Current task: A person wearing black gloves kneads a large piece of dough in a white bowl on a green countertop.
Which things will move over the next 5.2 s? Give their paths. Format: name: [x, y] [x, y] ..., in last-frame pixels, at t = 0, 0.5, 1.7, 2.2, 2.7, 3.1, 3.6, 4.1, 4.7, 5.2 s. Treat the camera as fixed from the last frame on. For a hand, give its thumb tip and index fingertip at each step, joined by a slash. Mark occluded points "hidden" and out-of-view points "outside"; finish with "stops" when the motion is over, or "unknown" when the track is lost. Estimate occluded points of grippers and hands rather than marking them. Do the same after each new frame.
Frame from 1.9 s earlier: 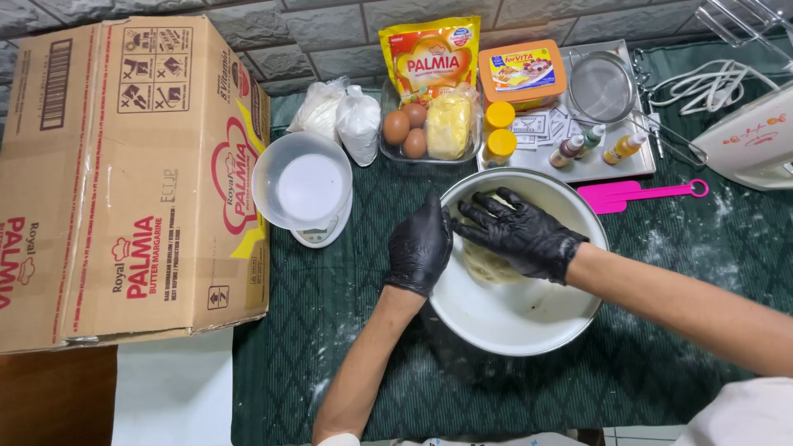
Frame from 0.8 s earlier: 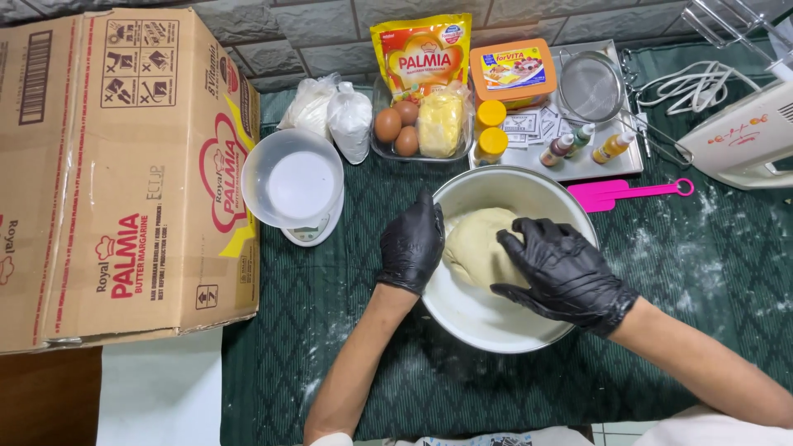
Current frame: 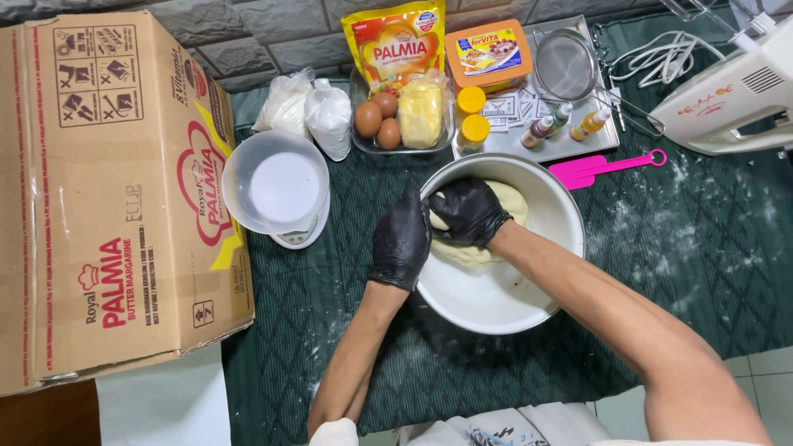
pale dough ball: [478, 225] [478, 222] [472, 233] [472, 229] [483, 235] [488, 240] [490, 240] [459, 261] [465, 227] [493, 233]
right hand: [424, 223]/[434, 200] [425, 228]/[428, 202] [429, 263]/[448, 235] [430, 263]/[431, 225] [477, 288]/[462, 241] [472, 297]/[460, 248] [479, 287]/[467, 249] [460, 305]/[442, 250] [440, 229]/[433, 185] [502, 258]/[496, 209]

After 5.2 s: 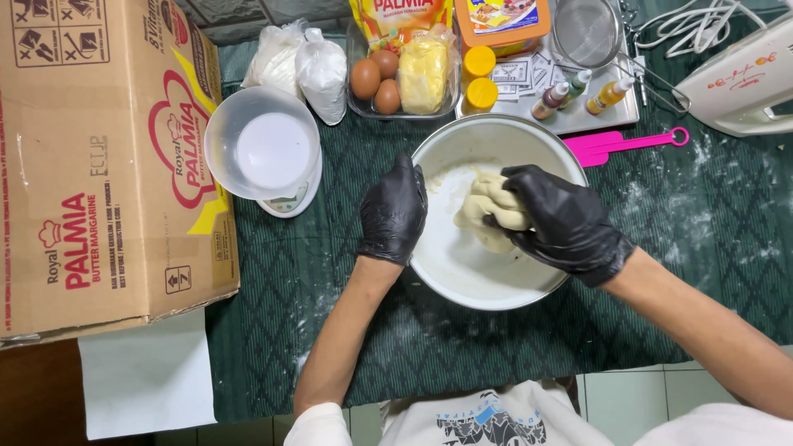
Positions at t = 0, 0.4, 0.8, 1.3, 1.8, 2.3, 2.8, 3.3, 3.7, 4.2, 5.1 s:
pale dough ball: [494, 209] [483, 208] [473, 208] [468, 204] [486, 229] [469, 219] [465, 221] [478, 232] [467, 224] [470, 232] [469, 231]
right hand: [502, 236]/[499, 182] [480, 243]/[464, 177] [423, 205]/[436, 174] [434, 225]/[442, 191] [446, 254]/[458, 220] [422, 194]/[445, 185] [439, 229]/[428, 178] [471, 246]/[453, 201] [480, 270]/[471, 238] [482, 251]/[470, 192] [457, 229]/[423, 184]

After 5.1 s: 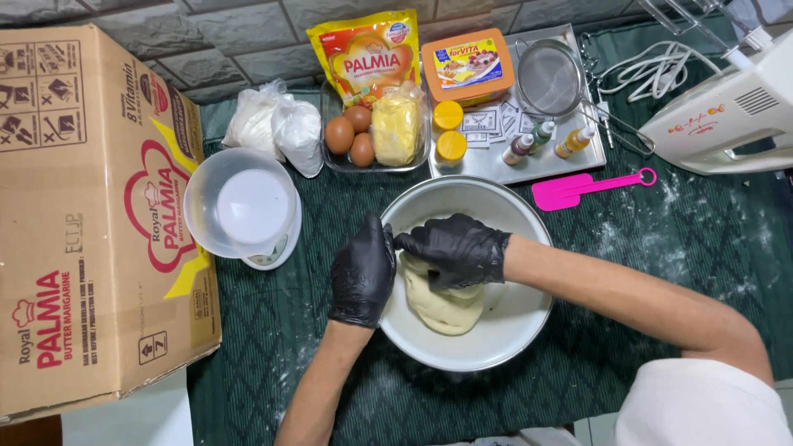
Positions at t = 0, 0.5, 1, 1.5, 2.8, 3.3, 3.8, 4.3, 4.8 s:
pale dough ball: [444, 282] [452, 270] [452, 262] [449, 258] [450, 269] [443, 266] [451, 273] [446, 274] [439, 254]
right hand: [432, 280]/[397, 238] [429, 295]/[430, 264] [389, 270]/[398, 241] [389, 266]/[396, 236] [411, 276]/[429, 255] [396, 258]/[410, 241] [427, 314]/[424, 263] [467, 294]/[440, 251] [427, 285]/[428, 227]

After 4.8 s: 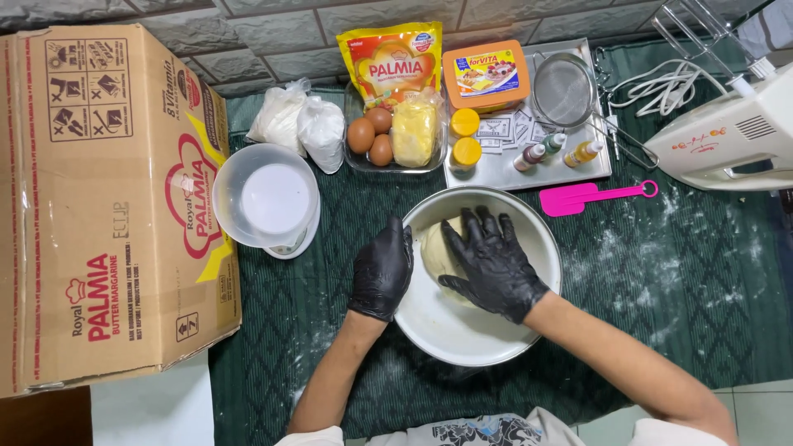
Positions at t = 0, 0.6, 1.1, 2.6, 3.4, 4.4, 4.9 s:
pale dough ball: [454, 254] [467, 275] [457, 281] [450, 288] [446, 284] [467, 293] [459, 284]
right hand: [442, 282]/[445, 229] [460, 282]/[456, 260] [439, 288]/[442, 282] [443, 322]/[435, 249] [445, 305]/[449, 247] [422, 285]/[438, 279] [422, 269]/[434, 247]

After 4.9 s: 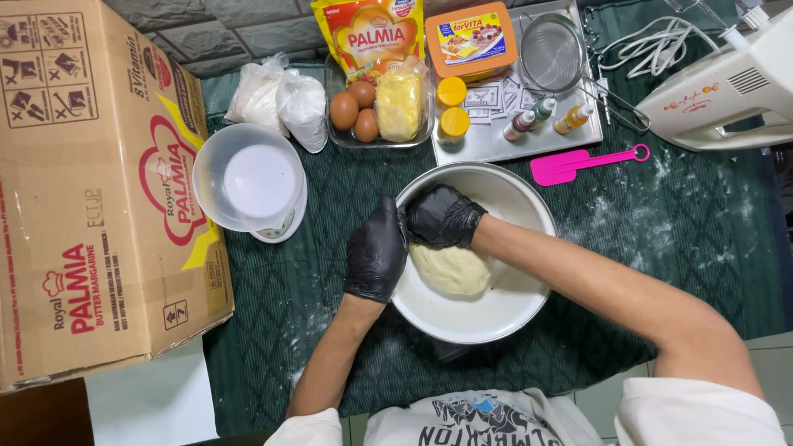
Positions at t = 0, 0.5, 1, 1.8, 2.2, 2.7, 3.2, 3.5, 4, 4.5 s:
pale dough ball: [450, 258] [449, 246] [454, 245] [448, 242] [454, 252] [463, 264] [468, 271] [467, 248] [446, 232] [441, 233]
left hand: [401, 213]/[393, 215] [416, 205]/[399, 190] [465, 271]/[467, 240] [473, 277]/[476, 261] [490, 281]/[509, 260] [476, 251]/[487, 211] [480, 305]/[511, 260] [512, 254]/[491, 229] [481, 266]/[470, 244] [489, 263]/[474, 242]
right hand: [411, 245]/[423, 222] [452, 291]/[452, 221] [466, 252]/[464, 227] [524, 203]/[527, 167] [515, 190]/[537, 178] [513, 195]/[536, 170] [521, 202]/[516, 166] [513, 194]/[517, 161] [506, 189]/[510, 163] [493, 188]/[499, 164]

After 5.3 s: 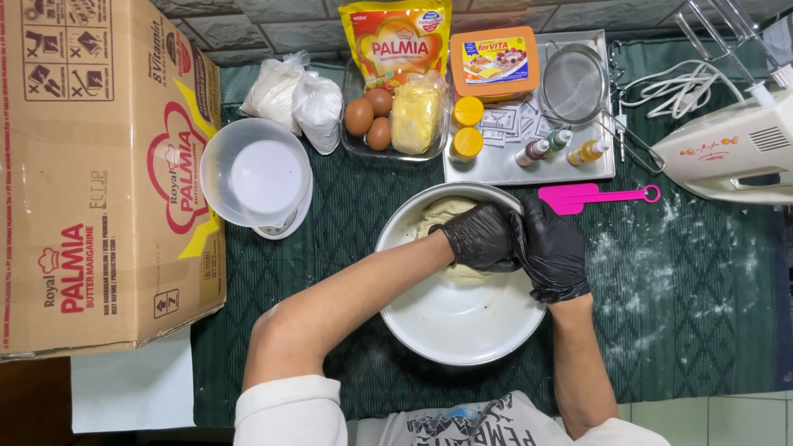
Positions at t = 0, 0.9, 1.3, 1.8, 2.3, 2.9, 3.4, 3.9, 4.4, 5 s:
pale dough ball: [461, 242] [428, 278] [445, 268] [458, 261] [453, 282] [427, 279] [434, 261] [445, 256] [429, 270] [435, 279]
left hand: [520, 260]/[502, 243] [470, 315]/[452, 287] [502, 281]/[473, 267] [510, 261]/[497, 247] [459, 299]/[448, 257] [478, 321]/[472, 285] [505, 275]/[484, 262] [512, 241]/[498, 244] [463, 304]/[466, 279] [461, 325]/[455, 270]

